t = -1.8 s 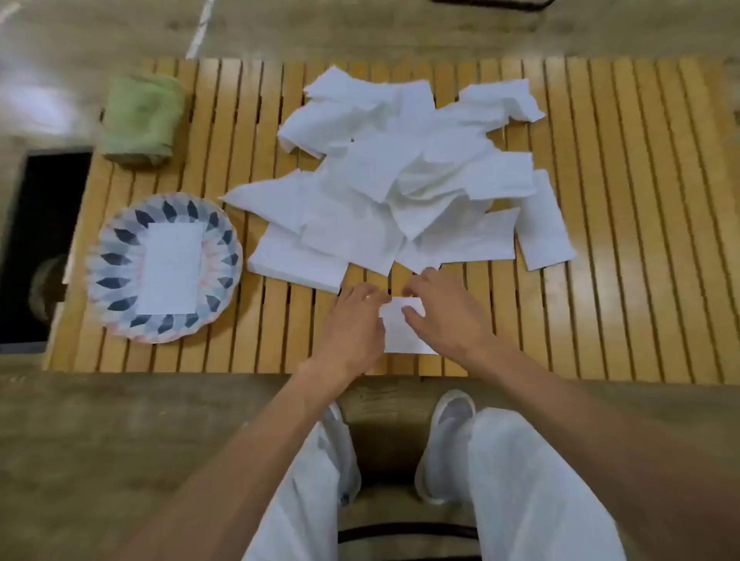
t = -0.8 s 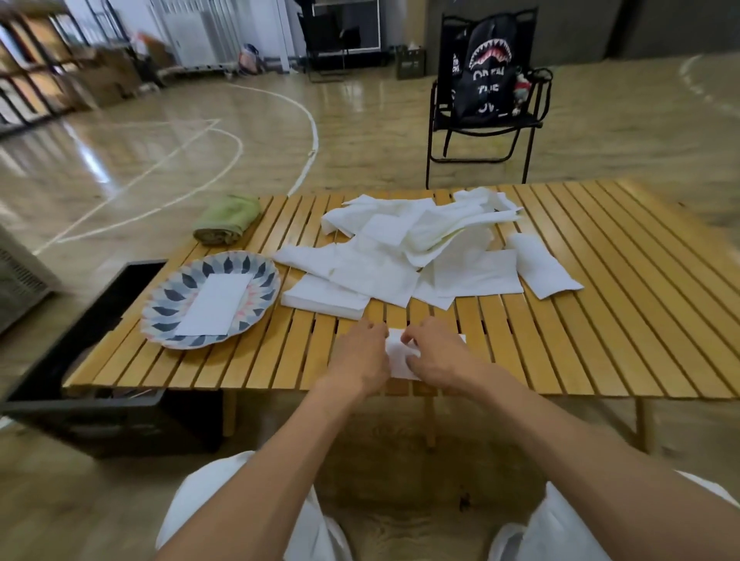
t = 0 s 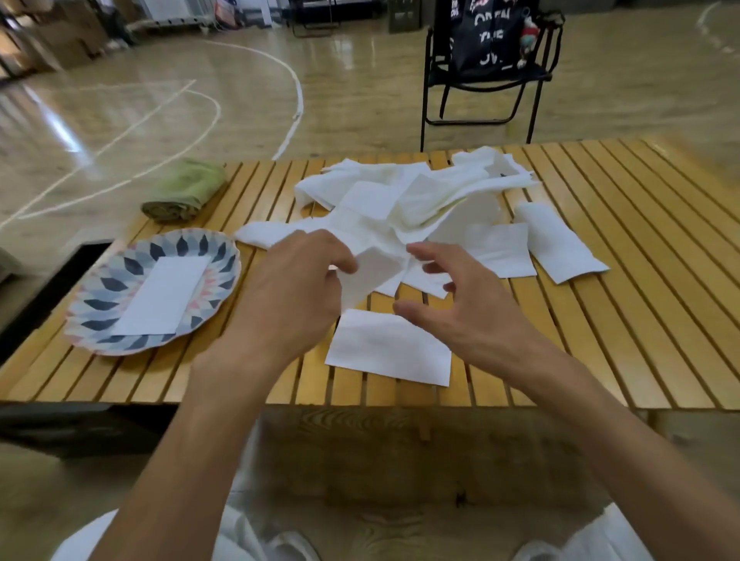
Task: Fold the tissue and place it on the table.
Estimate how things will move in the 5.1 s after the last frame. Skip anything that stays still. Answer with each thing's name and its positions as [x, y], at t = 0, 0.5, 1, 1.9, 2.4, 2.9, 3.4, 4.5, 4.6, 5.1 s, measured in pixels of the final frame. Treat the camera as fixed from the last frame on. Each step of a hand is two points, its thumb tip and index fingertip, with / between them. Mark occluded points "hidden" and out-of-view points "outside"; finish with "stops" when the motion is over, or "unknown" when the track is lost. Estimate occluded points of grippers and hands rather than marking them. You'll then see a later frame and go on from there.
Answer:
white folded tissue: [364, 274] [392, 292] [402, 291] [382, 322] [384, 333] [394, 344] [401, 348] [416, 350] stops
left hand: [325, 263]/[354, 255] [358, 288]/[345, 254] [337, 277]/[343, 278] [344, 280]/[351, 277] [341, 300]/[338, 259] [355, 314]/[355, 276] [352, 326]/[361, 299] [414, 350]/[425, 318] stops
right hand: [398, 299]/[407, 242] [432, 273]/[427, 276] [460, 270]/[451, 268] [459, 311]/[453, 308] [438, 335]/[441, 322] [442, 354]/[435, 347] [461, 347]/[455, 329] [491, 294]/[491, 272] [543, 271]/[555, 250] [569, 255]/[568, 250]

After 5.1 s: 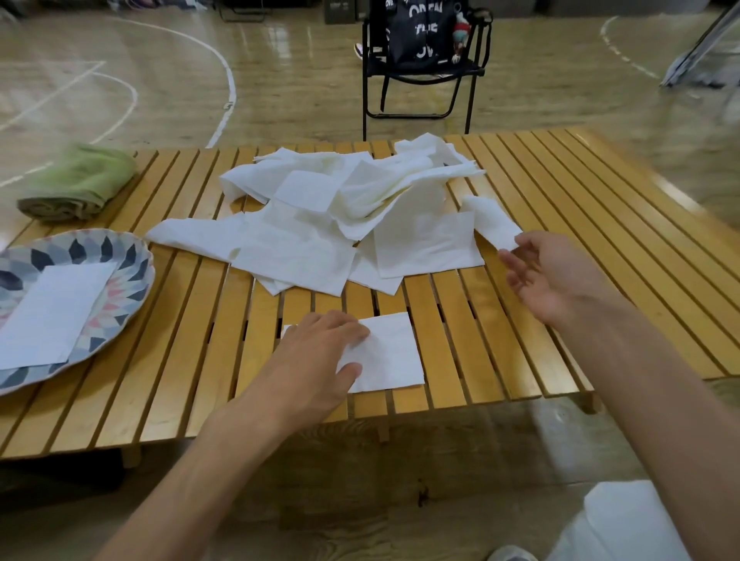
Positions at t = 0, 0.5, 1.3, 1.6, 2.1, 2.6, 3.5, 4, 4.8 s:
white folded tissue: [427, 244] [427, 244] [427, 244] [396, 286] [392, 271] [328, 314] [314, 314] [316, 376] [355, 370]
white folded tissue: [493, 223] [487, 223] [515, 258] stops
left hand: [361, 353]/[371, 315] [364, 327]/[362, 280] [349, 363]/[356, 342] [347, 362]/[354, 338] [347, 339]/[341, 274] [350, 311]/[347, 286] [300, 282]/[306, 271] [291, 345]/[294, 346] [345, 373]/[356, 347]
right hand: [516, 242]/[514, 237] [523, 193]/[523, 185] [413, 305]/[417, 275] [416, 311]/[408, 308] [420, 278]/[417, 272] [370, 303]/[377, 283] [402, 286]/[394, 287] [394, 337]/[398, 352] [362, 371]/[354, 350]

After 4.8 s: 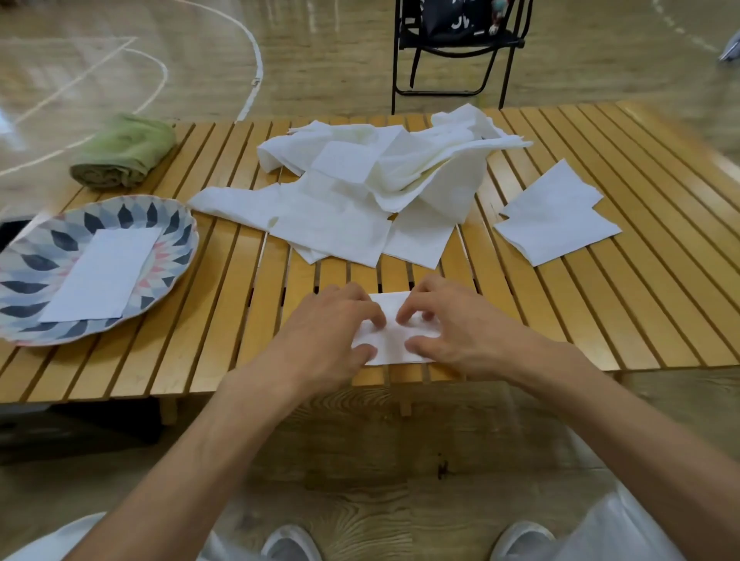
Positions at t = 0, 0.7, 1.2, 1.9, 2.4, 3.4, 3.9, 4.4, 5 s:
white folded tissue: [560, 232] [560, 232] [514, 207] [407, 269] [388, 238] [393, 316] [414, 320] stops
white folded tissue: [553, 191] [553, 191] [553, 191] [553, 191] [553, 191] [553, 191] [553, 191] [553, 191] [489, 242]
left hand: [382, 340]/[392, 315] [394, 333]/[404, 304] [388, 325]/[397, 296] [416, 266]/[399, 202] [320, 209]/[324, 202] [336, 301]/[333, 305] [380, 313]/[389, 291] [383, 325]/[398, 296] [384, 319]/[397, 279]
right hand: [398, 339]/[390, 319] [490, 279]/[521, 292] [537, 198]/[537, 187] [425, 266]/[411, 242] [437, 268]/[428, 260] [442, 293]/[447, 311] [424, 304]/[421, 294] [473, 264]/[502, 241] [493, 229]/[496, 226]

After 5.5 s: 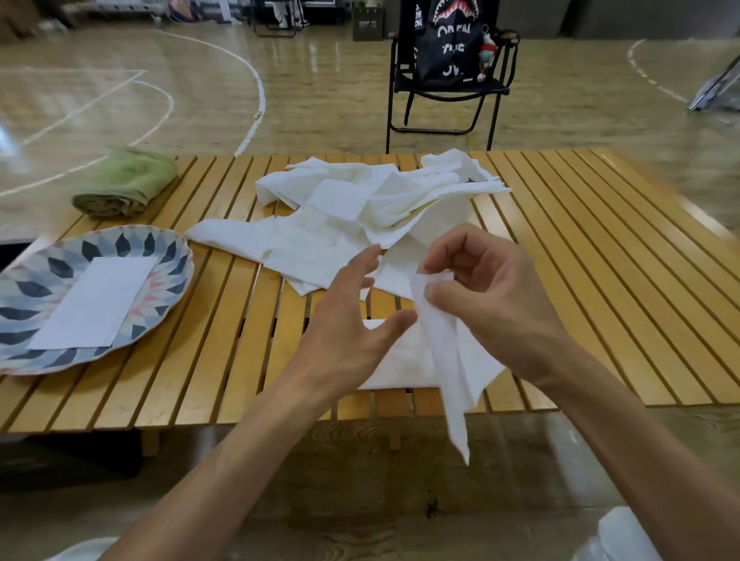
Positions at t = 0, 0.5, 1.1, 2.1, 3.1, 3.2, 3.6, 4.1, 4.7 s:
white folded tissue: [453, 353] [419, 385] [404, 326] [385, 291] [378, 341] [377, 346] [376, 355] stops
left hand: [417, 309]/[381, 243] [390, 296]/[414, 284] [366, 284]/[372, 291] [340, 280]/[348, 277] [331, 330]/[341, 333] [330, 335]/[340, 339] [329, 344]/[335, 345] [348, 357]/[356, 336] [348, 316]/[345, 295]
right hand: [429, 293]/[426, 273] [427, 281]/[429, 258] [465, 234]/[448, 259] [431, 275]/[432, 278] [437, 331]/[421, 336] [436, 332]/[420, 337] [427, 334]/[413, 331] [409, 330]/[405, 314] [394, 354]/[393, 309]

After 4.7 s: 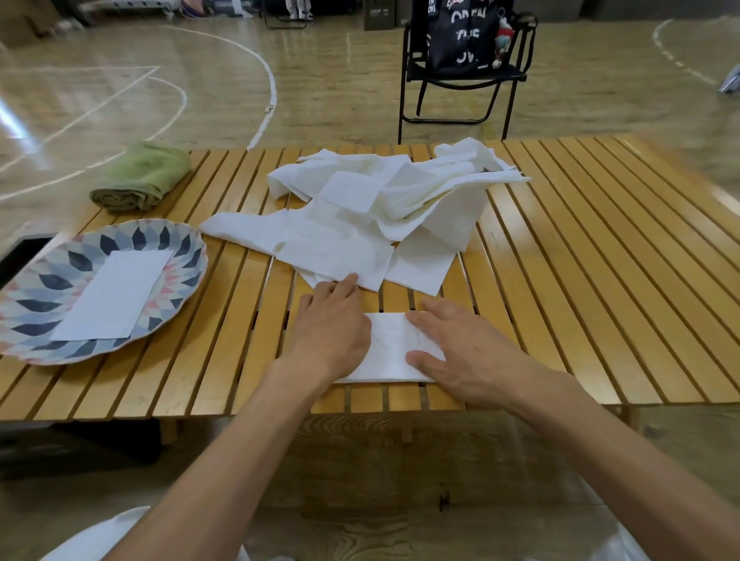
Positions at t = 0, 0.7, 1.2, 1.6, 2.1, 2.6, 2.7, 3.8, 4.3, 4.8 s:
white folded tissue: [335, 245] [405, 278] [390, 275] [388, 340] [386, 345] stops
white folded tissue: [454, 216] [454, 216] [454, 216] [454, 216] [454, 216] [454, 216] [454, 216] [410, 240] [361, 237] [377, 231]
left hand: [360, 309]/[357, 288] [396, 329]/[425, 278] [343, 272]/[349, 261] [339, 314]/[326, 334] [337, 322]/[331, 332] [376, 333]/[385, 314] [378, 345]/[390, 321] [383, 334]/[382, 299] [357, 255]/[361, 259] [346, 265]/[340, 232]
right hand: [407, 348]/[406, 302] [443, 275]/[437, 276] [446, 254]/[439, 256] [439, 312]/[442, 296] [433, 317]/[438, 299] [417, 320]/[412, 304] [414, 332]/[405, 315] [449, 254]/[442, 243] [452, 226]/[469, 217] [429, 268]/[420, 241]

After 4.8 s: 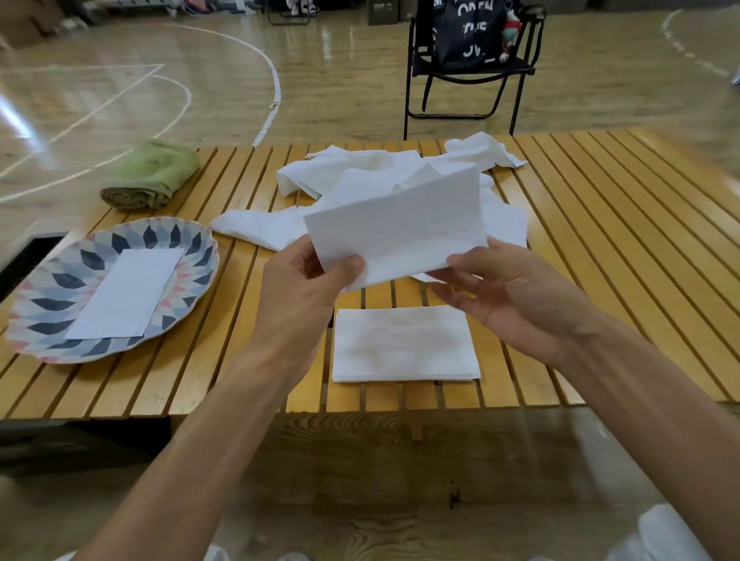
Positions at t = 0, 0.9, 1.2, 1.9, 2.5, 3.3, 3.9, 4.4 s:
white folded tissue: [398, 228] [412, 296] [410, 330] [414, 348] [414, 348] [414, 348] [414, 348] hidden
white folded tissue: [435, 263] [435, 263] [435, 263] [435, 263] [458, 265] [428, 295] [404, 269] [411, 332]
left hand: [362, 262]/[356, 229] [366, 279]/[367, 269] [356, 300]/[360, 313] [394, 329]/[400, 313] [394, 344]/[407, 324] [397, 283]/[372, 212] [356, 250]/[365, 250] [360, 312]/[347, 329]
right hand: [447, 265]/[436, 237] [444, 273]/[434, 270] [449, 309]/[452, 319] [447, 300]/[460, 303] [446, 298]/[441, 270] [448, 281]/[443, 267] [458, 267]/[454, 273] [457, 313]/[466, 334]

